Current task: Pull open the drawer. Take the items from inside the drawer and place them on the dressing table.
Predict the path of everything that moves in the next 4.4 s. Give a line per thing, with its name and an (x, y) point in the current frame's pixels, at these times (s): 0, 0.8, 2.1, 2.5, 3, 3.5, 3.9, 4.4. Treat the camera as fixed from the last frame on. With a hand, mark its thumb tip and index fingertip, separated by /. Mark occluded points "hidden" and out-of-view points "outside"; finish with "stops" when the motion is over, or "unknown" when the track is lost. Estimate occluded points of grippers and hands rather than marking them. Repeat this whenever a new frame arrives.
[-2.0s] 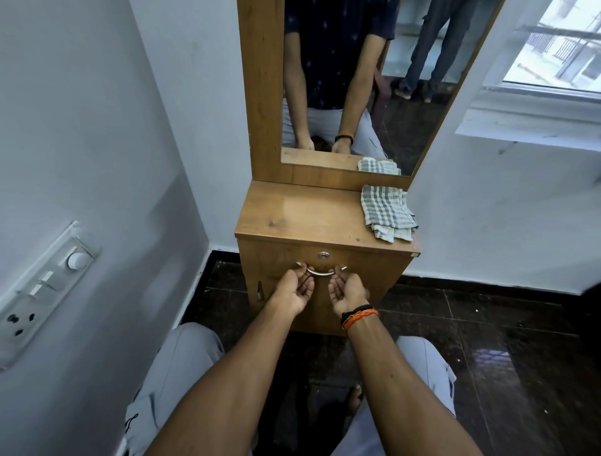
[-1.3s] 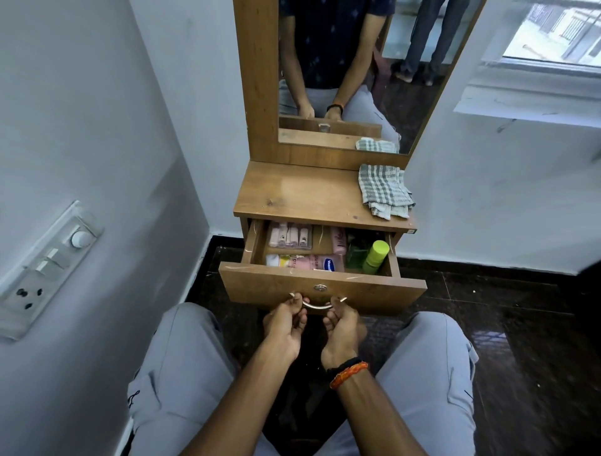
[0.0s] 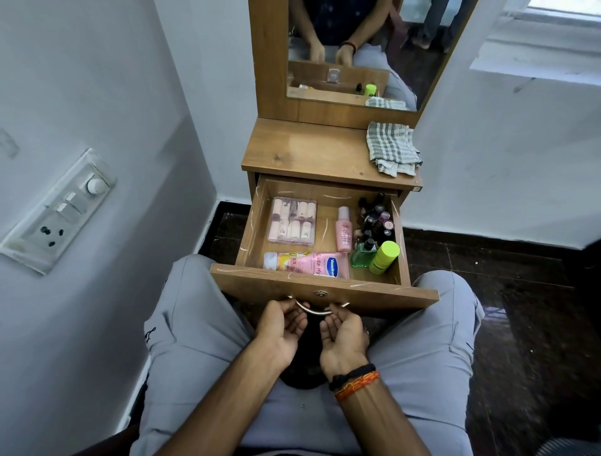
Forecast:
clear box of pale pink tubes: (292, 221) (292, 221) (293, 220) (299, 211) (294, 192) (281, 128) (275, 120) (273, 118)
left hand: (297, 305)/(301, 303) (272, 210)/(283, 210) (286, 220)/(290, 211) (292, 210)/(292, 197) (272, 192)/(272, 181) (257, 127)/(262, 118) (258, 123)/(259, 116) (263, 123)/(257, 111)
right hand: (328, 310)/(333, 308) (336, 223)/(333, 219) (312, 228)/(309, 227) (316, 223)/(316, 219) (316, 197)/(318, 189) (304, 135)/(301, 137) (297, 131)/(294, 133) (305, 121)/(300, 114)

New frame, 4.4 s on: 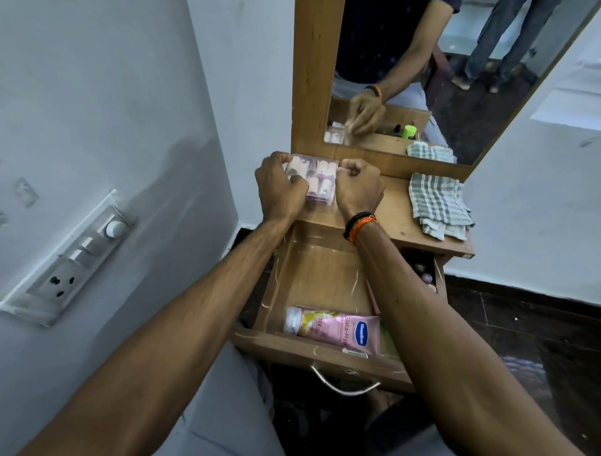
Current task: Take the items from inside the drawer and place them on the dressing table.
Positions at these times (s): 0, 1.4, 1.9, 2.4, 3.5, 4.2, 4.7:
pink Vaseline tube: (334, 329) (340, 292) (323, 231) (296, 161) (290, 168) stops
left hand: (298, 175)/(293, 161) (341, 304)/(342, 287) (324, 239)/(320, 219) (290, 173)/(283, 150) (290, 203)/(265, 177) (384, 342)/(382, 333) (374, 290)/(366, 288)
right hand: (344, 174)/(338, 166) (384, 277)/(384, 270) (330, 243)/(331, 232) (306, 176)/(310, 164) (316, 207)/(328, 188) (403, 308)/(403, 305) (410, 314)/(415, 310)

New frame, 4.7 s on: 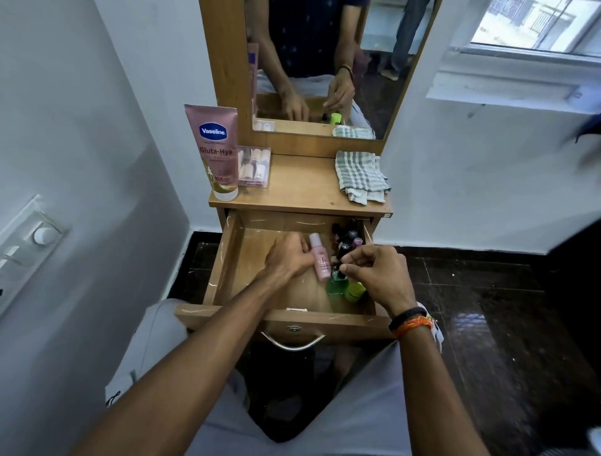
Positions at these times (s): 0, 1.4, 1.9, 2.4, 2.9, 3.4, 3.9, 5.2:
small pink bottle with white cap: (320, 258) (285, 225) (267, 181) (251, 172) stops
green bottle with black cap: (336, 284) (336, 284) (336, 284) (336, 284) (336, 284) (336, 284) (340, 278) (309, 224)
neon yellow-green can: (355, 291) (355, 291) (355, 291) (355, 291) (355, 291) (355, 288) (354, 285) (341, 232)
left hand: (314, 256)/(307, 255) (290, 227)/(282, 219) (253, 208)/(251, 191) (248, 212)/(248, 190) (251, 214)/(250, 191) (274, 230)/(278, 230) (345, 292)/(342, 265) (311, 228)/(304, 214)
right hand: (342, 267)/(343, 262) (290, 245)/(300, 225) (262, 202)/(271, 189) (252, 191)/(259, 178) (252, 192)/(260, 179) (282, 200)/(290, 179) (362, 271)/(362, 257) (339, 233)/(349, 217)

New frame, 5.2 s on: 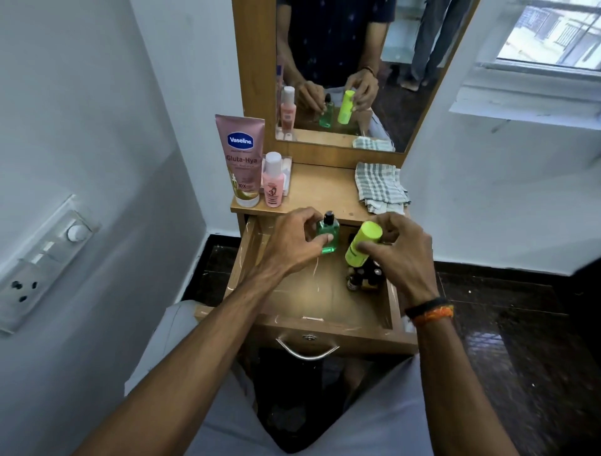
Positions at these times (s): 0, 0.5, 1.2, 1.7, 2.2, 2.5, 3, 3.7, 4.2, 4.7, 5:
green bottle with black cap: (327, 233) (327, 185) (327, 164) (326, 159) (324, 155) stops
neon yellow-green can: (362, 244) (345, 175) (344, 161) (344, 154) stops
pale blue nail polish with black cap: (352, 280) (352, 280) (352, 280) (352, 280) (352, 280) (352, 280) (352, 280) (357, 272) (356, 273) (350, 267) (343, 228)
orange nail polish with black cap: hidden (370, 282) (370, 282) (370, 282) (370, 282) (370, 282) (370, 282) (372, 280) (372, 281) (368, 281) (367, 254)
left hand: (329, 237)/(323, 223) (328, 189)/(323, 175) (323, 171)/(318, 159) (336, 168)/(317, 155) (330, 163)/(314, 151) (327, 165)/(315, 154) (343, 219)/(341, 218) (365, 279)/(361, 262) (361, 279)/(358, 266) (351, 271)/(351, 262) (349, 231)/(343, 221)
right hand: (358, 243)/(368, 228) (342, 172)/(351, 156) (339, 173)/(350, 157) (334, 167)/(349, 161) (337, 168)/(350, 161) (338, 170)/(351, 161) (371, 208)/(376, 203) (370, 276)/(378, 264) (368, 278)/(376, 269) (372, 276)/(378, 268) (373, 241)/(384, 232)

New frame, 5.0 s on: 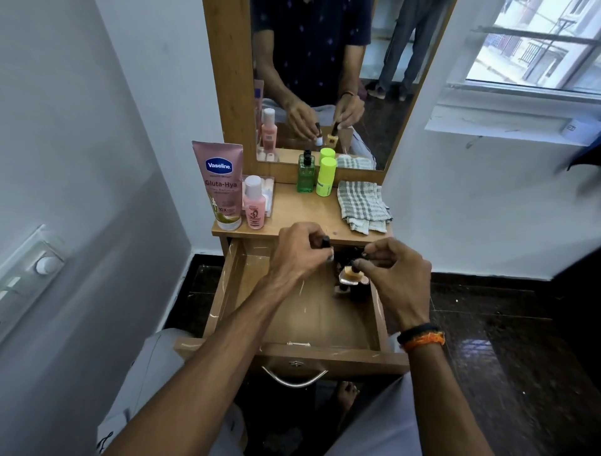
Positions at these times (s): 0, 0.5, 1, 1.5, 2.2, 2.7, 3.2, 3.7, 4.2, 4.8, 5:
pale blue nail polish with black cap: (327, 248) (312, 196) (304, 188) (305, 184) (306, 184) (306, 189) (306, 189) (306, 189) (306, 189) (306, 189) hidden
orange nail polish with black cap: (351, 274) (330, 206) (323, 195) (325, 191) stops
beige nail polish with black cap: (343, 287) (343, 287) (343, 287) (343, 287) (343, 287) (343, 287) (345, 280) (346, 279) (337, 269) (316, 209) (311, 201)
black lipstick with pink top: (362, 281) (362, 281) (362, 281) (362, 281) (362, 281) (362, 281) (361, 281) (361, 282) (364, 272) (340, 207) (330, 200)
left hand: (333, 252)/(326, 242) (320, 198)/(313, 200) (310, 189)/(306, 189) (311, 185)/(308, 182) (311, 188)/(299, 179) (333, 246)/(339, 241) (347, 290)/(345, 274) (349, 285)/(346, 277) (344, 273)/(336, 268) (320, 206)/(315, 203) (313, 198)/(310, 194)
right hand: (356, 262)/(367, 253) (332, 190)/(341, 180) (322, 179)/(327, 172) (325, 177)/(329, 171) (328, 180)/(335, 167) (363, 254)/(363, 250) (356, 283)/(367, 272) (355, 284)/(365, 275) (359, 275)/(369, 268) (339, 200)/(348, 194) (328, 192)/(336, 187)

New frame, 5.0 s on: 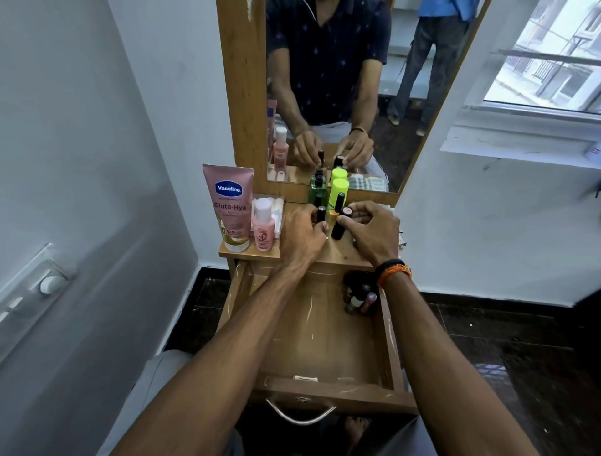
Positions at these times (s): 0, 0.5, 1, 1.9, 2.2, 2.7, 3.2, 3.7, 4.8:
small clear bottle with silver cap: (355, 303) (355, 303) (355, 303) (355, 303) (355, 303) (355, 303) (357, 301) (359, 301) (346, 293)
left hand: (324, 221)/(321, 217) (322, 219)/(318, 212) (311, 229)/(313, 216) (309, 229)/(308, 215) (322, 243)/(323, 236) (355, 301)/(357, 284) (361, 302)/(363, 284) (361, 299)/(363, 284) (352, 293)/(349, 284)
right hand: (340, 216)/(348, 211) (335, 218)/(345, 208) (332, 231)/(343, 218) (337, 231)/(347, 214) (358, 241)/(367, 232) (374, 302)/(380, 294) (367, 303)/(373, 292) (369, 304)/(375, 301) (367, 299)/(377, 295)

